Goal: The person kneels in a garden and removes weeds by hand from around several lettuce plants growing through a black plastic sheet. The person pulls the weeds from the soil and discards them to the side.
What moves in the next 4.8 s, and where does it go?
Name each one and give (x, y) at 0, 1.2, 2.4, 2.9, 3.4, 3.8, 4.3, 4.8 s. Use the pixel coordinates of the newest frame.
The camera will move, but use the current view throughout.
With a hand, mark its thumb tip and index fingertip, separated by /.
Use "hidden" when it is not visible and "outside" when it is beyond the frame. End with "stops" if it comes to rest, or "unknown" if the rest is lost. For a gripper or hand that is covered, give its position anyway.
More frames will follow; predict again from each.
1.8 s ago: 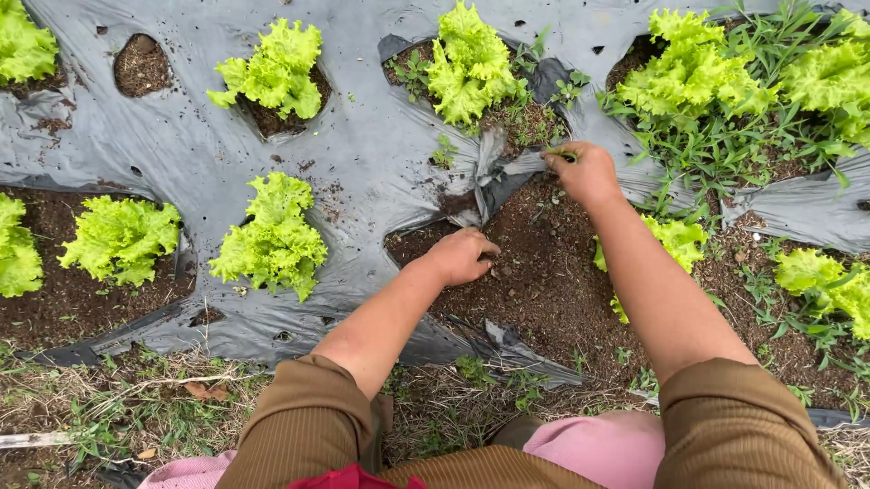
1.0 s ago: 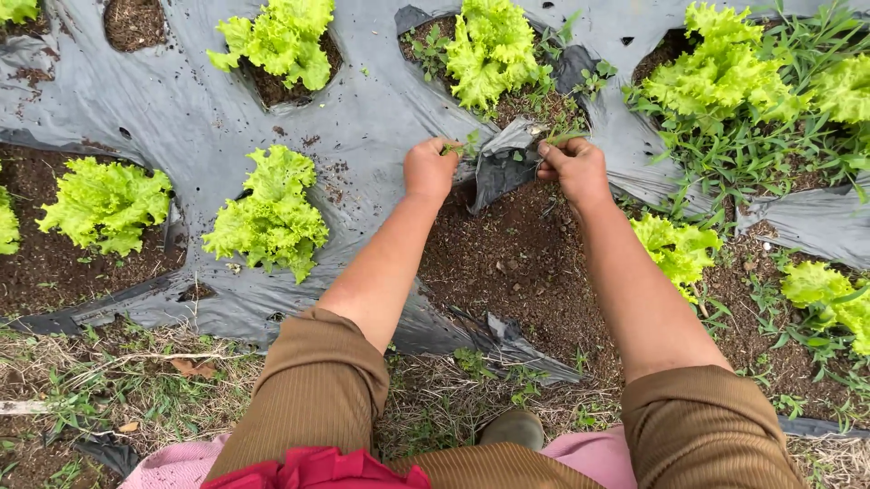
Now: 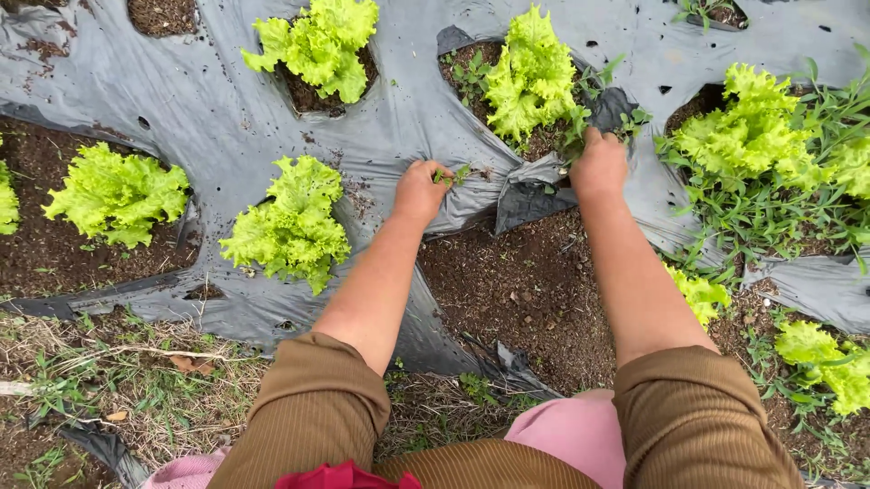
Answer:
bunch of grassy weeds: (576, 136) (653, 127) (572, 137) (607, 101) (565, 73) (582, 62) (647, 108) (684, 106)
bunch of small leafy weeds: (451, 175) (533, 277) (461, 118) (465, 86) (482, 64) (564, 142) (579, 106) (589, 135)
left hand: (447, 183)/(449, 176) (525, 268)/(526, 268) (469, 138)/(458, 136) (454, 97)/(454, 95) (500, 76)/(490, 79) (563, 178)/(548, 142) (568, 137)/(559, 108) (569, 153)/(577, 135)
right hand: (586, 154)/(591, 135) (630, 140)/(632, 134) (559, 150)/(567, 152) (584, 119)/(588, 120) (576, 78)/(582, 81) (584, 85)/(589, 86) (636, 125)/(665, 93) (652, 114)/(669, 103)

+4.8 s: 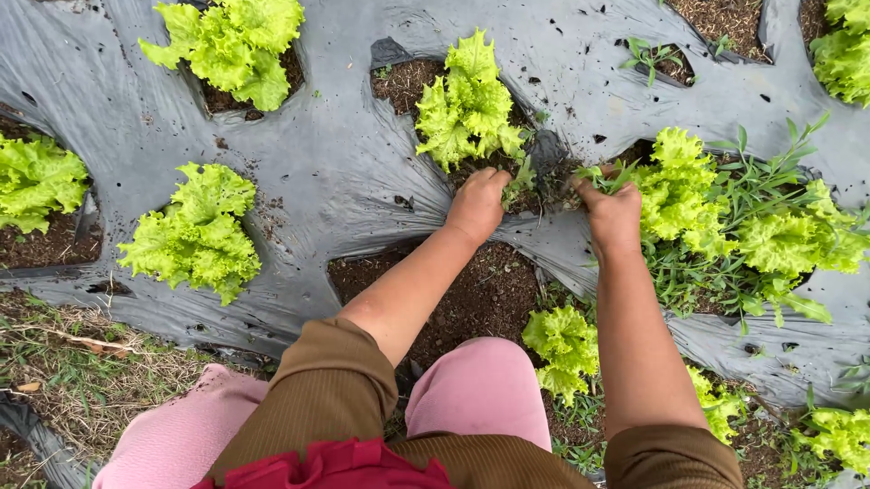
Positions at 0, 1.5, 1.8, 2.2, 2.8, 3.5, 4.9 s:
bunch of grassy weeds: (605, 178) (498, 176) (483, 155) (478, 153) (594, 174) (576, 165) (501, 283)
bunch of small leafy weeds: (518, 182) (444, 194) (402, 176) (408, 181) (426, 190) (469, 211) (355, 241)
left hand: (498, 195)/(508, 179) (453, 205)/(444, 202) (428, 189)/(422, 186) (434, 197)/(427, 191) (441, 205)/(434, 201) (460, 233)/(459, 208) (371, 274)/(368, 256)
right hand: (574, 180)/(592, 170) (487, 184)/(491, 166) (475, 162)/(481, 152) (461, 154)/(474, 143) (565, 169)/(575, 168) (553, 171)/(570, 163) (463, 286)/(508, 277)

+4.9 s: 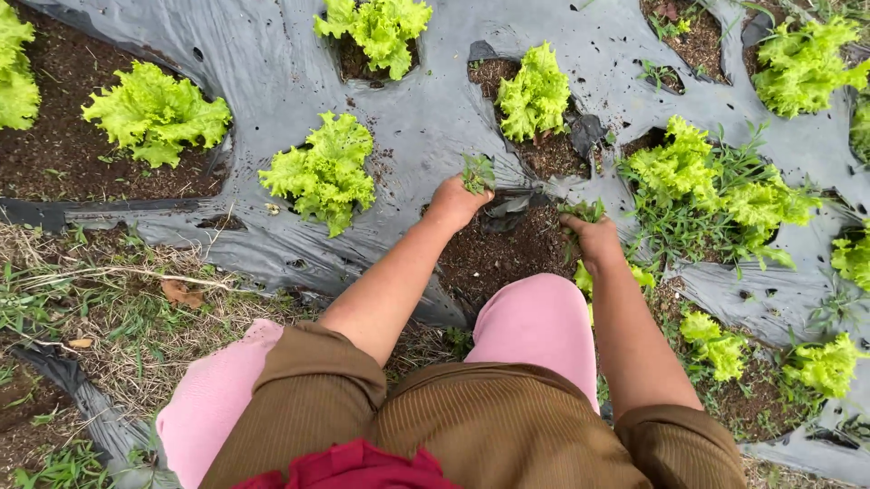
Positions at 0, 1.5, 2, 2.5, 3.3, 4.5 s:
bunch of grassy weeds: (583, 213) (766, 468) (748, 435) (701, 408) (739, 416) (642, 381)
left hand: (491, 196)/(481, 189) (518, 300)/(538, 282) (524, 282)/(529, 259) (546, 315)/(556, 285) (642, 375)/(644, 366) (623, 370)/(635, 362)
right hand: (557, 213)/(583, 215) (741, 474)/(741, 488) (720, 441)/(734, 453) (693, 422)/(709, 420) (724, 422)/(729, 425) (654, 395)/(654, 387)

